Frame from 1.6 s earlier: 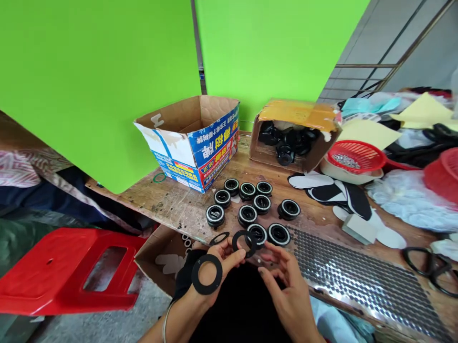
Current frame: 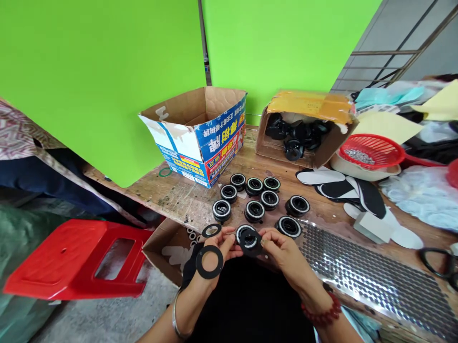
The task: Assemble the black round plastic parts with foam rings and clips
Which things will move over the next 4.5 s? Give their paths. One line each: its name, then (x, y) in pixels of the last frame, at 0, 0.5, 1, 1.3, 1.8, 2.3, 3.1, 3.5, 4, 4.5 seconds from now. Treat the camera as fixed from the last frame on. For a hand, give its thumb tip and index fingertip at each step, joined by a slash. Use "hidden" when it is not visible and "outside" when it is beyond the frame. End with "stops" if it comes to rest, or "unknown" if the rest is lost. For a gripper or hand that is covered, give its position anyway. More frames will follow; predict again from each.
black foam ring: (251, 242) (247, 235) (246, 234) (246, 235) (246, 235) (246, 235) (237, 227) hidden hidden hidden
black foam ring: (209, 261) (210, 254) (210, 254) (210, 255) (212, 254) (219, 253) (206, 250) (198, 230) (187, 200) (208, 245)
black foam ring: (211, 230) (214, 228) (215, 228) (214, 229) (215, 226) (221, 225) (212, 213) (204, 190) (192, 155) (204, 205)
black round plastic part: (246, 238) (247, 237) (247, 236) (246, 237) (247, 237) (246, 238) (237, 227) hidden hidden hidden
left hand: (241, 234)/(236, 229) (240, 230)/(237, 230) (239, 231)/(238, 230) (240, 230)/(239, 231) (243, 230)/(238, 230) (248, 228)/(245, 230) (243, 226)/(236, 217) unknown
right hand: (259, 240)/(265, 249) (254, 233)/(253, 237) (254, 233)/(254, 240) (253, 232)/(256, 242) (255, 234)/(258, 244) (251, 231)/(255, 235) (257, 237)/(257, 240) (240, 253)/(245, 260) (237, 245)/(243, 253) (225, 244)/(223, 251)

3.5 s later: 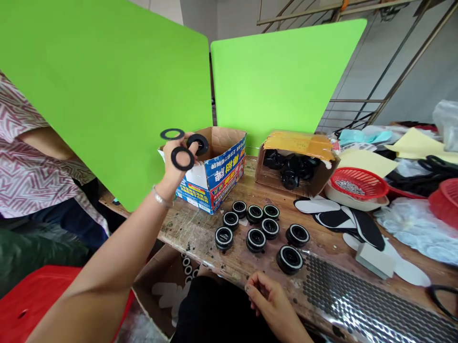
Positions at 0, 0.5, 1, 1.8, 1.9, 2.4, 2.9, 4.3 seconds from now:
black foam ring: (203, 256) (195, 225) (211, 274) (251, 273) (261, 274) (261, 273) (254, 267) (254, 267)
black foam ring: (210, 216) (202, 185) (208, 231) (200, 224) (200, 224) (224, 252) (223, 252) (231, 247)
black round plastic part: (223, 238) (223, 238) (223, 238) (223, 237) (224, 237) (254, 266) (253, 269) (254, 271)
right hand: (242, 283)/(248, 293) (240, 274)/(246, 284) (228, 271)/(226, 279) (255, 275)/(263, 291) (268, 272)/(274, 290) (269, 269)/(268, 277) (261, 264)/(262, 269) (257, 258)/(260, 265)

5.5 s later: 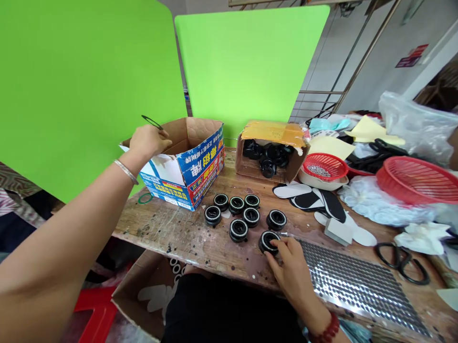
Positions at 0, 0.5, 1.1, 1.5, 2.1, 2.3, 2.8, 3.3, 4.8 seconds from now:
black foam ring: (152, 122) (228, 248) (250, 273) (258, 260) (249, 257) (248, 257) (247, 257) (247, 258) hidden
black round plastic part: (270, 242) (248, 258) (249, 258) (248, 259) (247, 259) (246, 259) (246, 258) (246, 259) hidden
left hand: (171, 142)/(170, 143) (241, 279)/(245, 279) (244, 290)/(247, 292) (245, 253)/(235, 258) (242, 253)/(237, 262) (242, 253)/(237, 262) (241, 252)/(237, 263) (246, 254)/(238, 254) unknown
right hand: (271, 250)/(268, 245) (252, 268)/(246, 265) (262, 277)/(254, 284) (265, 253)/(272, 265) (256, 253)/(258, 257) (256, 253)/(257, 257) (255, 253)/(257, 259) (257, 255)/(261, 263) (325, 220)/(323, 227)

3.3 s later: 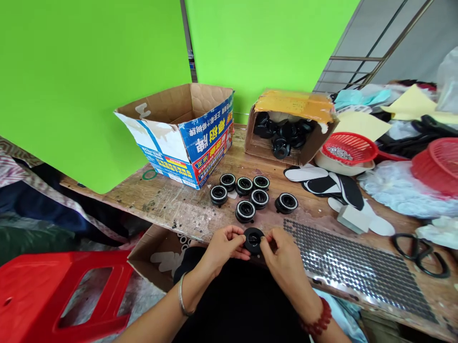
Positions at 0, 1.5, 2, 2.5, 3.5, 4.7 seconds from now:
black backing strip with white rings: hidden (370, 188) (357, 188) (331, 180) (235, 210) (252, 240)
right hand: (264, 238)/(268, 246) (343, 207)/(339, 214) (350, 197)/(361, 196) (337, 188)/(337, 197) (248, 227)/(242, 234) (263, 223)/(254, 227)

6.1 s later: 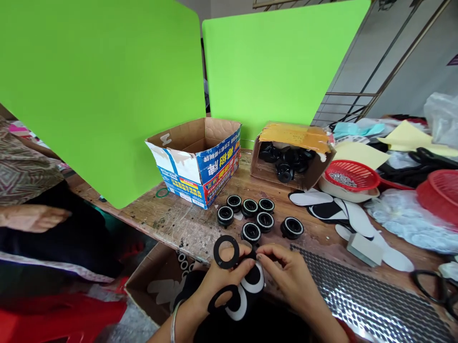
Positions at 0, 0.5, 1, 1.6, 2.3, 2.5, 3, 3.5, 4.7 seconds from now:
black round plastic part: (225, 215) (225, 215) (225, 215) (223, 225) (255, 262) (258, 263) (253, 265) stops
black backing strip with white rings: (250, 276) (245, 285) (170, 225) stops
black foam ring: hidden (254, 252) (264, 240) (268, 256) (268, 270) (262, 264) (261, 264) (255, 264) (254, 265)
black foam ring: (223, 299) (220, 292) (164, 224) (210, 223) (230, 316) (220, 304) (216, 294) (219, 293) (222, 287)
black foam ring: (226, 252) (222, 253) (149, 206) (180, 228) (228, 262) (220, 257) (213, 254) (217, 257) (221, 251)
left hand: (253, 261)/(255, 262) (260, 270)/(260, 264) (176, 203)/(171, 201) (221, 231)/(222, 227) (257, 269)/(254, 271) (251, 261)/(248, 266) (242, 257)/(238, 254) (249, 257)/(244, 266) (249, 260)/(247, 256)
right hand: (259, 253)/(254, 260) (262, 251)/(260, 260) (274, 242)/(271, 243) (279, 249)/(278, 250) (276, 268)/(276, 258) (274, 265)/(274, 259) (269, 260)/(273, 275) (263, 262)/(262, 268) (262, 262)/(267, 271)

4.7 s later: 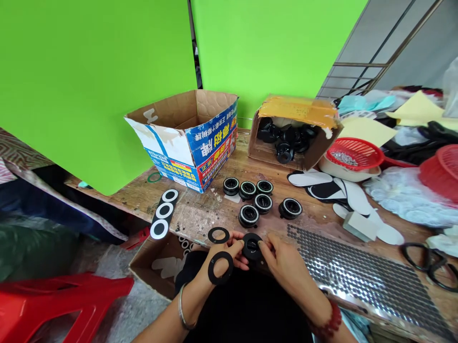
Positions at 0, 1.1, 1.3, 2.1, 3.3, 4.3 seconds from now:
black round plastic part: (248, 215) (248, 215) (248, 215) (250, 215) (256, 240) (254, 240)
black foam ring: (220, 268) hidden hidden (241, 264) (257, 237) (255, 238)
black foam ring: (218, 234) hidden hidden (229, 221) (217, 232) (218, 230)
right hand: (260, 243)/(266, 252) (266, 249)/(267, 258) (266, 246)/(266, 255) (250, 261)/(240, 256) (266, 236)/(266, 239) (264, 235)/(265, 243)

